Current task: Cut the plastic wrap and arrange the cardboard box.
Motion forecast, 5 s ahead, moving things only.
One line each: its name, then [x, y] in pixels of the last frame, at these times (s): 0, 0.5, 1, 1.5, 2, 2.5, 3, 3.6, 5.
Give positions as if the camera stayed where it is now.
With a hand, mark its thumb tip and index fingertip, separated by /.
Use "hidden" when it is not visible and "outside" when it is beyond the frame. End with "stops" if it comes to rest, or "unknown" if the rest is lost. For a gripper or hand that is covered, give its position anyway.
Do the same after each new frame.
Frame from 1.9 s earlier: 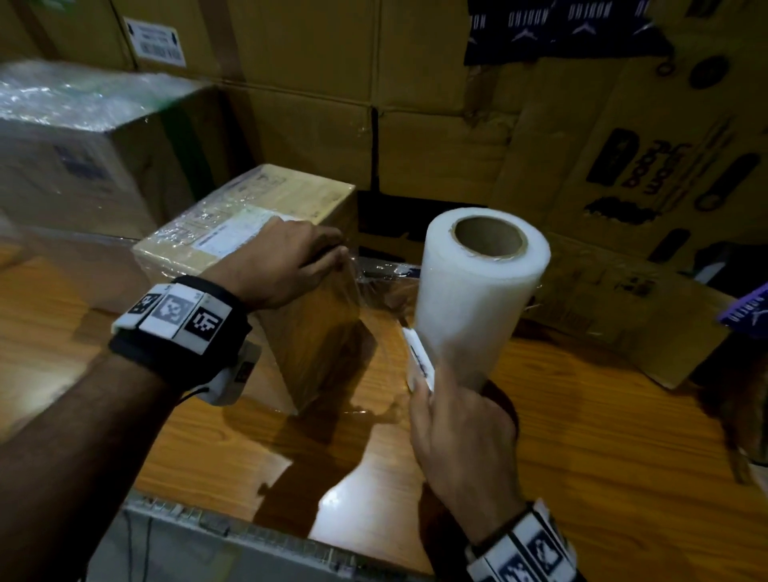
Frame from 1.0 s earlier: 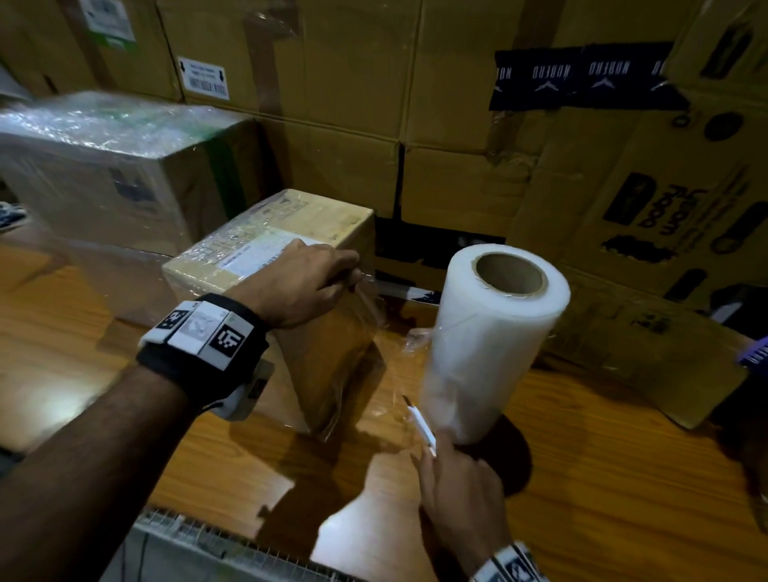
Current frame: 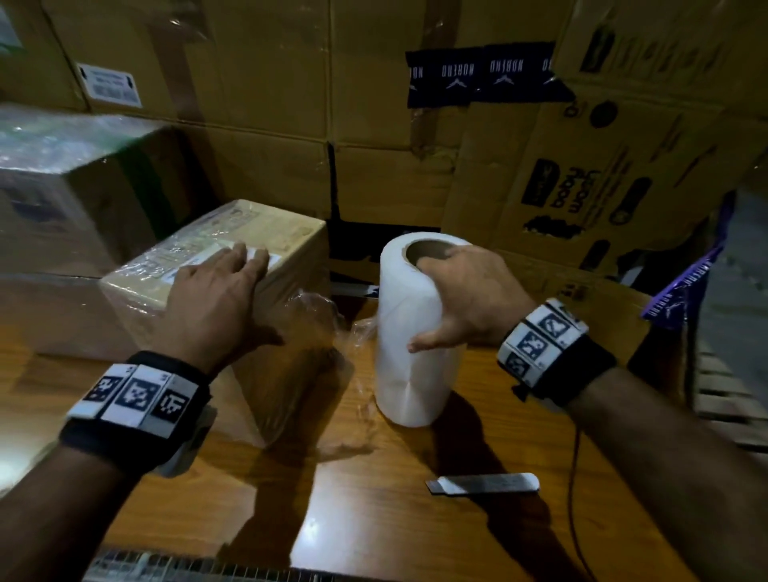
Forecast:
small plastic-wrapped cardboard box: [234, 318] [244, 327] [252, 332] [236, 334] [224, 332] [236, 321] [261, 303] [301, 369] [301, 371]
roll of plastic stretch wrap: [420, 330] [504, 343] [537, 341] [542, 324] stops
left hand: [288, 337]/[268, 248] [252, 359]/[258, 265] [231, 348]/[253, 265] [246, 353]/[241, 255] [206, 418]/[118, 342] [267, 433]/[237, 438] [246, 410]/[208, 412] [220, 336]/[173, 288] [220, 321]/[182, 277]
right hand: [406, 351]/[432, 292] [506, 355]/[523, 293] [544, 361]/[566, 301] [374, 394]/[378, 301] [269, 338]/[274, 330] [255, 314]/[281, 254] [312, 285]/[331, 251] [400, 369]/[412, 368] [375, 424]/[392, 376]

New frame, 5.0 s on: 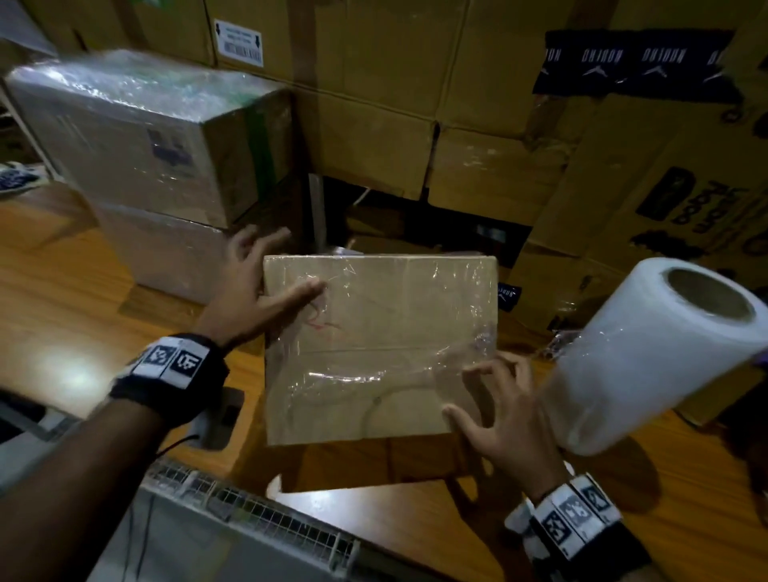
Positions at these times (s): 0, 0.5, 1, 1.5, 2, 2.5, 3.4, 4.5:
left hand: [316, 285]/[285, 237] [315, 288]/[286, 253] [324, 298]/[285, 252] [324, 298]/[286, 251] [325, 296]/[290, 250] [323, 294]/[285, 251] [309, 274]/[287, 248] [344, 472]/[354, 397]
right hand: [445, 415]/[468, 371] [375, 392]/[376, 336] [393, 351]/[405, 298] [424, 328]/[447, 277] [444, 317]/[472, 264] [400, 324]/[426, 270] [364, 370]/[371, 319] [418, 303]/[437, 245]

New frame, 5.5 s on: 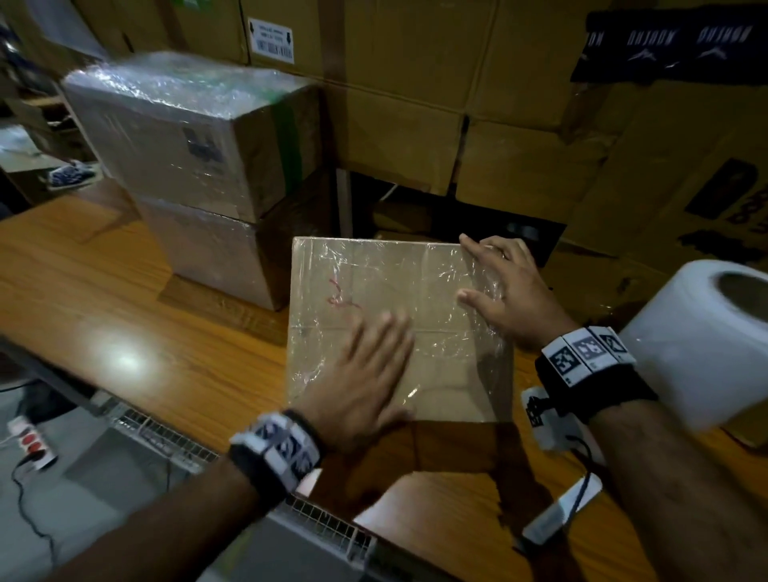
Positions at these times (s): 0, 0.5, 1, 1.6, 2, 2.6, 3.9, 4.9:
left hand: [411, 401]/[402, 335] [387, 378]/[375, 313] [334, 306]/[318, 252] [349, 318]/[330, 260] [360, 410]/[370, 353] [396, 344]/[394, 288] [361, 267]/[348, 228] [382, 365]/[361, 242]
right hand: [461, 288]/[468, 232] [461, 290]/[467, 233] [460, 291]/[466, 235] [460, 291]/[467, 235] [461, 294]/[470, 237] [463, 293]/[470, 236] [395, 404]/[397, 344] [472, 395]/[482, 368]

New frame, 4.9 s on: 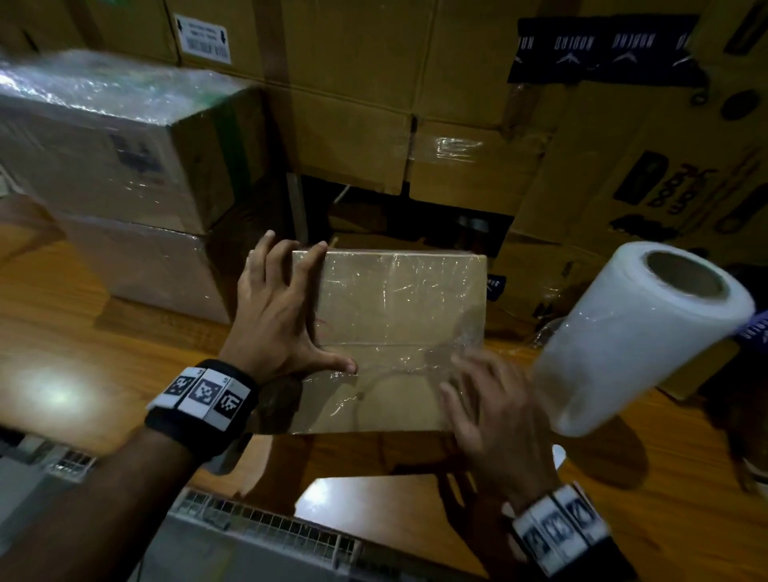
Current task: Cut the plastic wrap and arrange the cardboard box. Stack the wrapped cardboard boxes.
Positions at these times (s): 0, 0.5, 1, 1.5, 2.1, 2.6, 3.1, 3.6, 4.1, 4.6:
small plastic-wrapped cardboard box: [378, 342] [383, 352] [381, 356] [384, 330] [373, 347] [358, 366] [357, 369] [354, 347] [271, 133] outside
left hand: [357, 371]/[322, 248] [334, 402]/[316, 258] [307, 386]/[301, 262] [314, 363]/[282, 294] [294, 419]/[256, 331] [287, 433]/[282, 341] [291, 437]/[278, 338] [264, 428]/[248, 331] [97, 237]/outside outside
right hand: [446, 389]/[453, 361] [444, 342]/[487, 277] [452, 357]/[482, 302] [448, 358]/[484, 300] [441, 433]/[503, 347] [393, 454]/[422, 363] [400, 458]/[439, 369] [410, 435]/[437, 348] [358, 258]/[428, 105] outside

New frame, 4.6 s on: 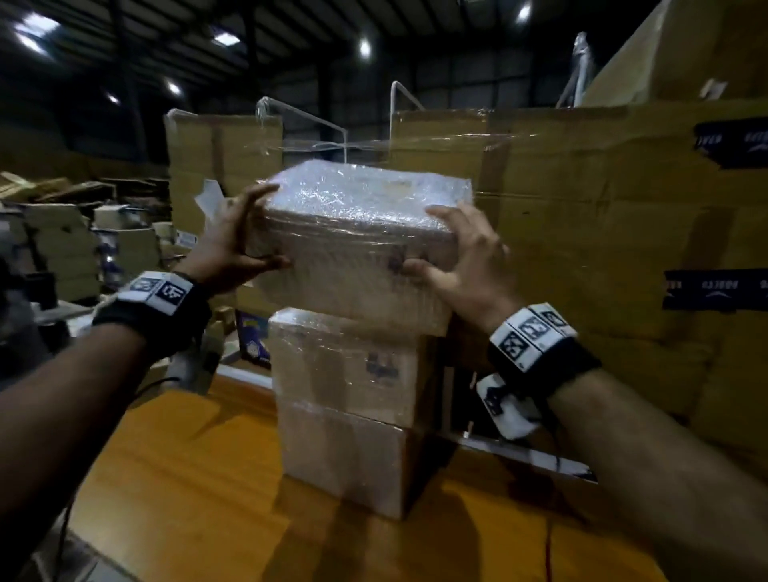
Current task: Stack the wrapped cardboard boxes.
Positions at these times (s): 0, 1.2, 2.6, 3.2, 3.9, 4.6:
small plastic-wrapped cardboard box: [358, 246] [344, 276] [477, 310] [477, 310] [477, 310] hidden
left hand: [295, 268]/[280, 190] [285, 282]/[279, 222] outside outside outside outside
right hand: [405, 265]/[428, 210] [384, 274]/[398, 225] outside outside outside outside

